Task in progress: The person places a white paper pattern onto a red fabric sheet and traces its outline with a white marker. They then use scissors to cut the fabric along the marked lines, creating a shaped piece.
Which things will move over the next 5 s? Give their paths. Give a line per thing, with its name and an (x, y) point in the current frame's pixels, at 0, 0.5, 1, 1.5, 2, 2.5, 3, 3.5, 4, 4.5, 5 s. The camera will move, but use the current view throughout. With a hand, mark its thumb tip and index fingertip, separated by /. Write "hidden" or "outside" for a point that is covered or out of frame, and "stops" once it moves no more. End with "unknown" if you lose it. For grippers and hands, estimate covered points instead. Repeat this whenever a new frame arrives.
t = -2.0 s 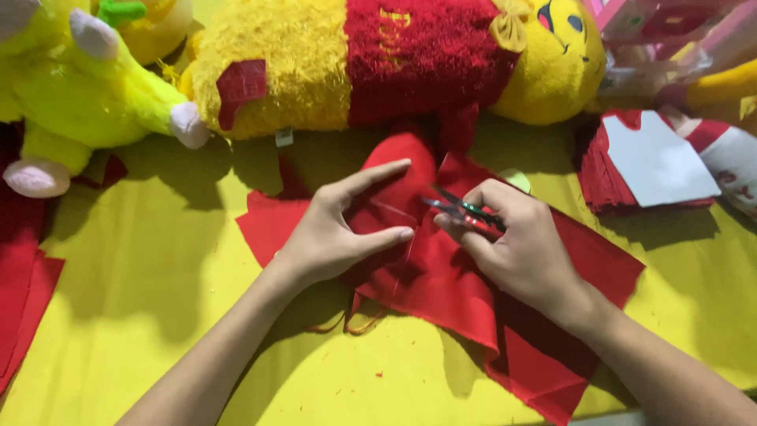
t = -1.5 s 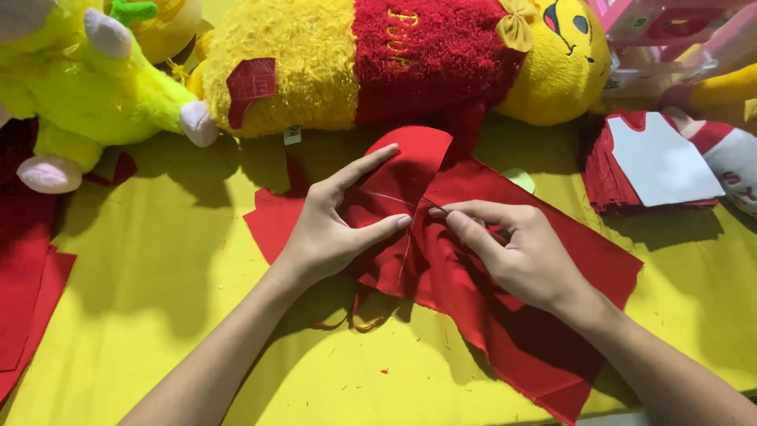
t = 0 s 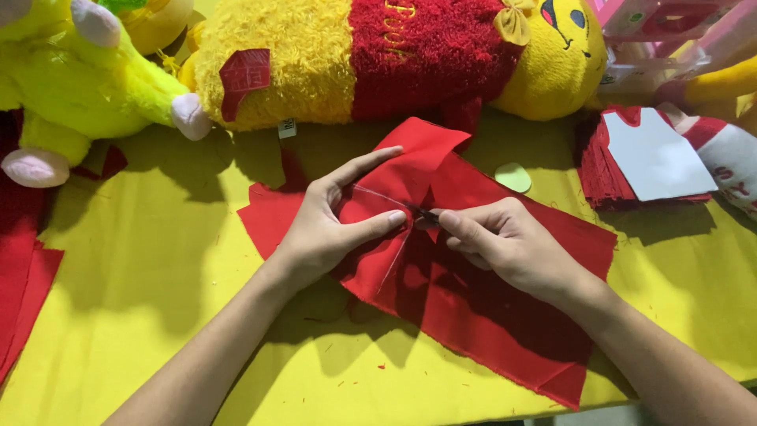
left hand: (405, 217)/(402, 149) (406, 217)/(405, 158) (395, 195)/(388, 152) (402, 211)/(396, 149) (403, 207)/(390, 144) (403, 207)/(392, 145) (403, 207)/(391, 143) (403, 207)/(391, 143) (402, 208)/(393, 143) (401, 217)/(398, 148) (404, 222)/(398, 149)
right hand: (442, 218)/(458, 263) (448, 210)/(489, 248) (445, 215)/(421, 220) (443, 216)/(426, 244) (441, 213)/(475, 256) (439, 215)/(462, 257) (439, 215)/(461, 258) (440, 216)/(459, 256) (438, 219)/(429, 253) (435, 225)/(438, 260) (432, 225)/(448, 267)

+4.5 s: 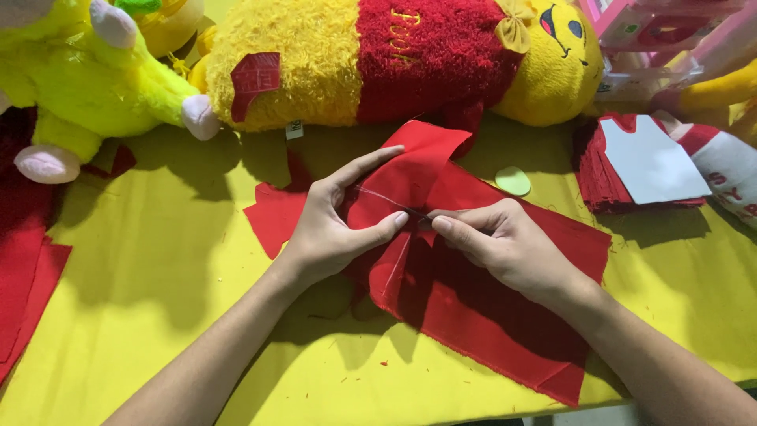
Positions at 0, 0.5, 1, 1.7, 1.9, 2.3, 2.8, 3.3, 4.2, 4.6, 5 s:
small thread snips: (426, 219) (425, 218) (422, 218) (420, 218) (420, 218) (418, 219) (418, 218) (417, 218) (433, 203) (482, 218) (413, 209)
large red fabric sheet: (494, 291) (497, 293) (496, 294) (495, 294) (495, 293) (493, 294) (494, 293) (492, 293) (497, 291) (523, 292) (519, 295)
small red fabric piece with white outline: (413, 166) (416, 167) (422, 170) (425, 170) (428, 170) (429, 172) (429, 171) (430, 171) (387, 168) (403, 166) (408, 161)
left hand: (405, 215)/(402, 148) (407, 220)/(403, 149) (412, 224)/(408, 154) (414, 229)/(412, 156) (414, 233)/(415, 159) (414, 235)/(417, 160) (414, 234)/(416, 160) (416, 238)/(419, 160) (368, 195)/(370, 162) (398, 213)/(403, 179) (397, 218)/(393, 169)
right hand: (438, 224)/(440, 258) (435, 224)/(450, 265) (431, 225)/(448, 263) (428, 224)/(428, 260) (427, 224)/(461, 264) (426, 225)/(457, 265) (427, 224)/(468, 261) (427, 224)/(434, 264) (451, 222)/(436, 203) (499, 224)/(479, 211) (433, 212)/(408, 213)

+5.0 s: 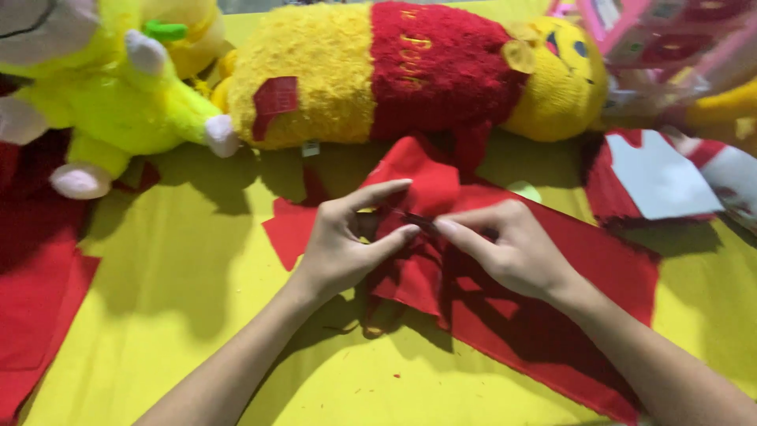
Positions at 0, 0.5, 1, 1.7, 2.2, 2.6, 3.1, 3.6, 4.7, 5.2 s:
small thread snips: (428, 224) (430, 225) (430, 226) (431, 226) (431, 226) (431, 227) (429, 225) (433, 223) (504, 175) (519, 175)
small red fabric piece with white outline: (423, 178) (434, 182) (437, 181) (439, 181) (439, 181) (440, 182) (440, 180) (439, 179) (429, 171) (423, 152)
left hand: (412, 232)/(409, 185) (417, 242)/(424, 185) (421, 242)/(422, 177) (419, 241)/(417, 173) (420, 240)/(418, 174) (420, 240)/(418, 173) (421, 240)/(418, 172) (423, 239)/(416, 163) (424, 247)/(421, 169) (389, 200)/(346, 120)
right hand: (447, 227)/(423, 227) (451, 228)/(426, 237) (444, 230)/(425, 251) (442, 231)/(430, 256) (439, 230)/(420, 242) (432, 232)/(419, 254) (436, 232)/(423, 254) (432, 229)/(435, 264) (485, 194)/(483, 201) (482, 192)/(511, 197)

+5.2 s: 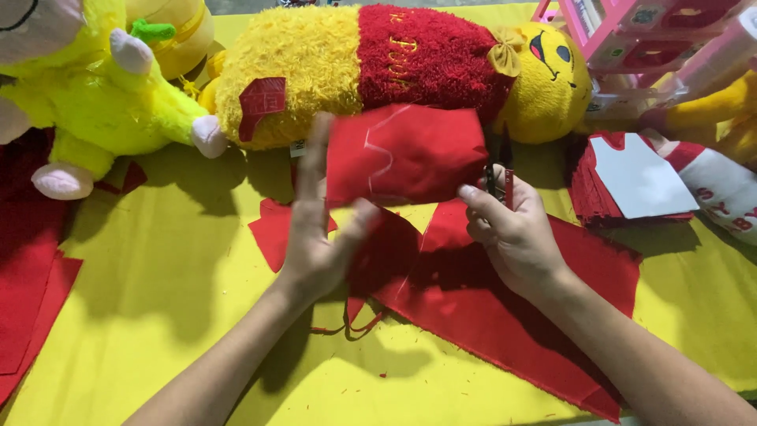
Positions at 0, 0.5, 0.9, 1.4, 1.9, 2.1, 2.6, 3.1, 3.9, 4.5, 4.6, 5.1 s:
small thread snips: (499, 175) (483, 174) (481, 177) (438, 207) (436, 230) (434, 238) (433, 250) (432, 253) stops
small red fabric piece with white outline: (405, 154) (399, 234) (389, 235) (363, 216) (374, 232) (375, 236) (375, 243) stops
left hand: (370, 201)/(325, 122) (357, 208)/(366, 152) (393, 214)/(396, 167) (374, 198)/(367, 167) (392, 236)/(395, 201) (393, 239)/(399, 206) (391, 252)/(403, 220) (390, 256)/(403, 223) stops
right hand: (463, 192)/(492, 197) (454, 195)/(466, 186) (455, 193)/(463, 195) (447, 202)/(447, 224) (446, 222)/(482, 261) (449, 231)/(482, 259) (444, 245)/(461, 273) (444, 250)/(435, 267) (442, 256)/(424, 265) (438, 253)/(437, 278) (440, 254)/(437, 277) (442, 252)/(423, 265)

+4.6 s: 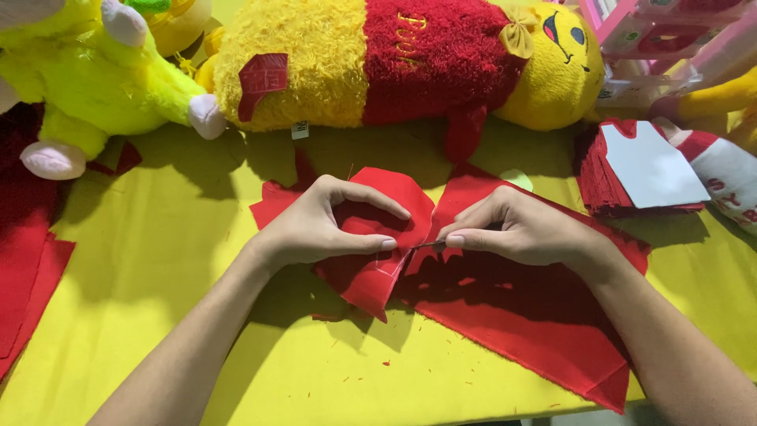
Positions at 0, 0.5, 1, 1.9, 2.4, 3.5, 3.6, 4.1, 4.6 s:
small red fabric piece with white outline: (377, 233) (377, 234) (376, 233) (390, 241) (388, 241) (382, 262) stops
left hand: (393, 246)/(409, 213) (393, 246)/(409, 213) (401, 243)/(407, 213) (415, 245)/(415, 230) (415, 245)/(415, 230) (414, 241)/(414, 222) stops
right hand: (447, 241)/(443, 265) (449, 239)/(429, 253) (445, 239)/(420, 245) (458, 250)/(453, 263) (456, 249)/(460, 265) (456, 245)/(434, 258) stops

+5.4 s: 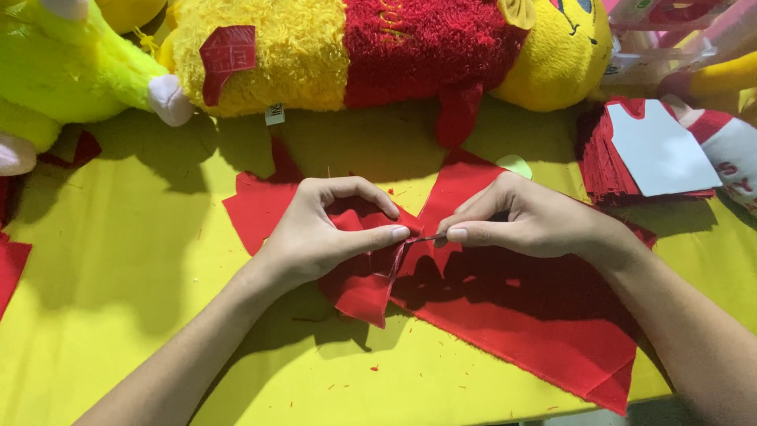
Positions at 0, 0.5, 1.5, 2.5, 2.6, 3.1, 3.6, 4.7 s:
small red fabric piece with white outline: (368, 259) (368, 257) (367, 256) (367, 259) (367, 260) (366, 258) (369, 242) (370, 239)
left hand: (401, 234)/(399, 212) (402, 233)/(400, 212) (400, 233)/(398, 210) (401, 238)/(402, 216) (401, 238)/(402, 216) (401, 235)/(401, 212) (400, 244)/(407, 205) (397, 243)/(406, 198)

